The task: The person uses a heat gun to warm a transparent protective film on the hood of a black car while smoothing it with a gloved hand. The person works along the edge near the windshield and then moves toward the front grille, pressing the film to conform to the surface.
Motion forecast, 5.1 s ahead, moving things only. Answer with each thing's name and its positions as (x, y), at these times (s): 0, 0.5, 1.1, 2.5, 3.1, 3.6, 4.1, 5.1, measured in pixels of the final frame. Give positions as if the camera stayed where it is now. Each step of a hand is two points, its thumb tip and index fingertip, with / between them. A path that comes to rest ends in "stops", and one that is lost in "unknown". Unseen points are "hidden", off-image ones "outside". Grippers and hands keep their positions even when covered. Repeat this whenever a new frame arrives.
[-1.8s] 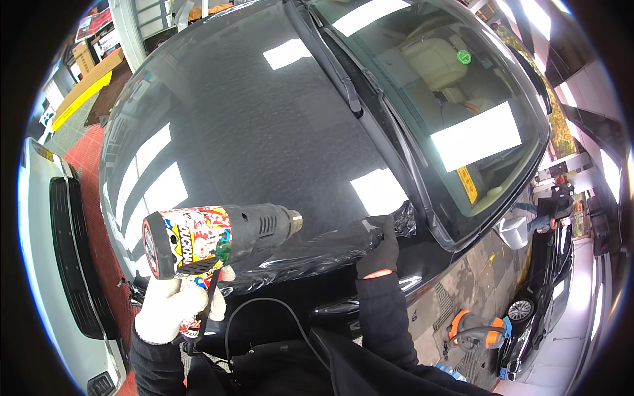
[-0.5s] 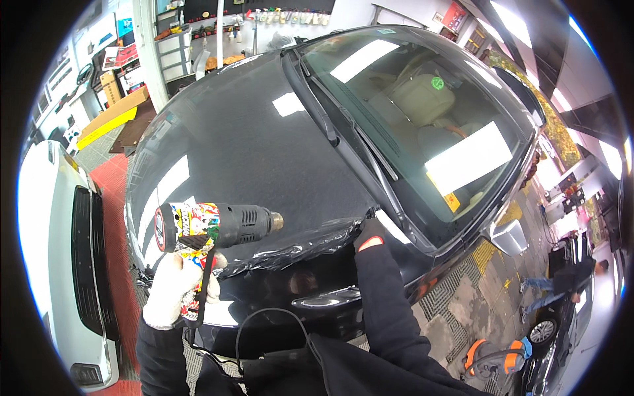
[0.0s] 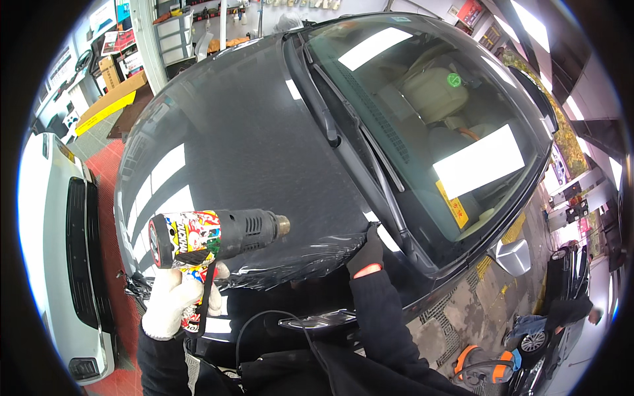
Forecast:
heat gun with colorful stickers: (206, 241) (211, 240) (210, 241) (203, 248) (222, 233) (232, 228) (233, 216) (274, 202)
left hand: (198, 279)/(210, 258) (202, 277)/(215, 261) (203, 281)/(215, 264) (198, 288)/(209, 268) (210, 279)/(219, 246) (224, 268)/(232, 254) (227, 253)/(230, 238) (269, 236)/(263, 222)
right hand: (379, 220)/(357, 217) (378, 227)/(360, 226) (380, 228)/(362, 229) (360, 212)/(356, 218) (371, 219)/(361, 223) (363, 230)/(359, 235) (361, 220)/(365, 228) (370, 228)/(361, 235)

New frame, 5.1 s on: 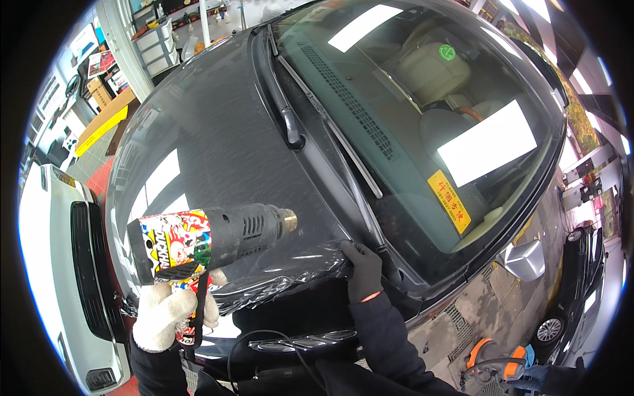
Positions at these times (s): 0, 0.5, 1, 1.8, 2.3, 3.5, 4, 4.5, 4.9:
heat gun with colorful stickers: (200, 244) (199, 246) (287, 279) (541, 162) (456, 142) (419, 140) (427, 142) stops
left hand: (185, 288)/(200, 261) (191, 293)/(201, 268) (308, 338)/(279, 272) (352, 271)/(340, 238) (326, 243)/(324, 230) (318, 245)/(314, 243) (311, 242)/(310, 238) (307, 234)/(306, 232) (302, 229)/(301, 228)
right hand: (347, 241)/(340, 248) (345, 245)/(339, 246) (299, 384)/(310, 296) (534, 233)/(533, 184) (469, 191)/(449, 178) (433, 169)/(418, 166) stops

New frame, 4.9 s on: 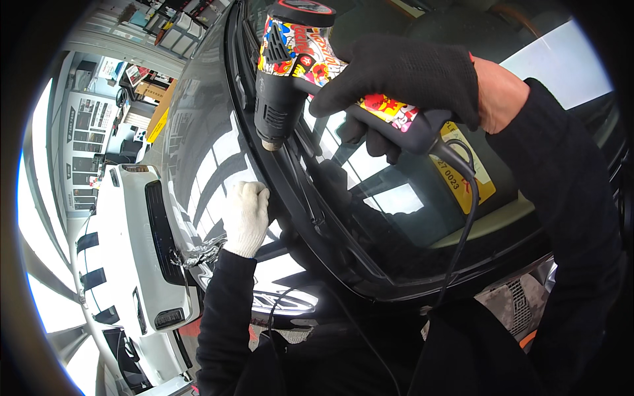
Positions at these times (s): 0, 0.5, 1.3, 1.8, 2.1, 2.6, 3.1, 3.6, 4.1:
heat gun with colorful stickers: (300, 71) (300, 68) (304, 69) (287, 55) (299, 79) (267, 86) (260, 87) (263, 85) (273, 37)
left hand: (265, 192)/(262, 192) (258, 189)/(256, 188) (253, 194)/(251, 192) (272, 201)/(266, 190) (271, 198)/(269, 193) (273, 202)/(269, 199) (266, 200)/(263, 195) (263, 198)/(259, 192) (260, 203)/(259, 195)
right hand: (316, 117)/(333, 107) (317, 114)/(331, 105) (327, 112)/(334, 100) (317, 112)/(318, 95) (304, 118)/(323, 114) (281, 130)/(295, 141) (283, 135)/(290, 138) (282, 147)/(291, 128) (287, 90)/(305, 86)

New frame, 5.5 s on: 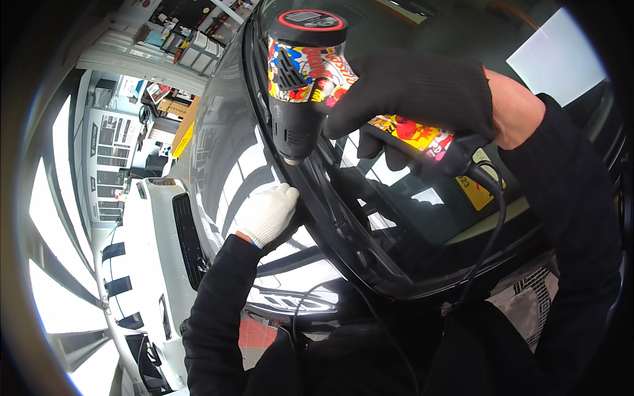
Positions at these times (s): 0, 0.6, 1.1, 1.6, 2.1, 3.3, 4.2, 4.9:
heat gun with colorful stickers: (312, 84) (319, 88) (322, 86) (321, 93) (326, 97) (323, 96) (332, 96) (329, 105)
left hand: (291, 202)/(287, 200) (290, 199)/(286, 197) (290, 199)/(286, 195) (293, 202)/(296, 194) (289, 200)/(289, 197) (284, 192)/(280, 192) (282, 192)/(275, 191) (289, 195)/(284, 194)
right hand: (333, 136)/(342, 132) (337, 140)/(334, 145) (342, 139)/(344, 139) (345, 146)/(344, 154) (339, 147)/(346, 144) (350, 140)/(337, 144) (360, 154)/(342, 151) (372, 171)/(345, 156)

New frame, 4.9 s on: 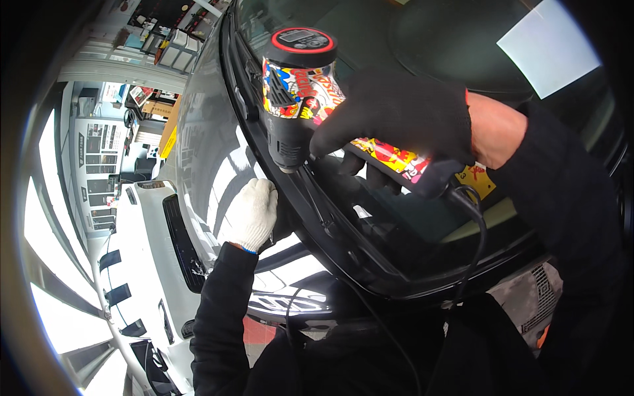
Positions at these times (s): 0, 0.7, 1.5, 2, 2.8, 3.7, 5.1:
heat gun with colorful stickers: (305, 99) (237, 132) (163, 278) (164, 279) (159, 248) (183, 231) (183, 233)
left hand: (275, 192)/(269, 192) (247, 249)/(256, 220) (177, 297)/(180, 276) (175, 304)/(180, 282) (163, 274)/(176, 253) (182, 261)/(200, 242) (181, 261)/(200, 240)
right hand: (356, 169)/(326, 154) (252, 186)/(265, 157) (279, 246)/(304, 216) (310, 166)/(333, 166) (351, 172)/(362, 162) (339, 190)/(343, 178) (334, 205)/(330, 200)

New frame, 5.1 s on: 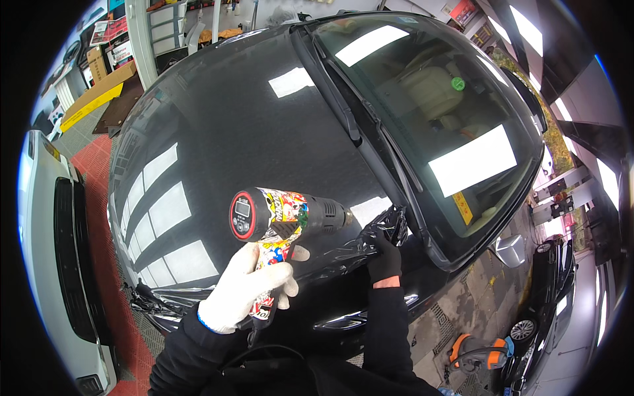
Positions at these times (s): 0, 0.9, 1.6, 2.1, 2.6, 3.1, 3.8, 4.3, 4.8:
heat gun with colorful stickers: (283, 220) (274, 221) (262, 224) (258, 222) (252, 228) (234, 236) (231, 241) (229, 243) (213, 252)
left hand: (290, 266)/(292, 240) (282, 265)/(284, 242) (270, 268)/(273, 243) (266, 267)/(272, 250) (259, 273)/(264, 250) (245, 286)/(253, 260) (243, 291)/(246, 259) (240, 288)/(245, 263) (223, 299)/(231, 263)
right hand: (379, 232)/(373, 229) (371, 240)/(374, 228) (362, 254)/(358, 249) (360, 239)/(356, 229) (351, 249)/(350, 241) (341, 255)/(340, 239) (350, 247)/(347, 242) (347, 250)/(342, 245) (336, 248)/(334, 242)

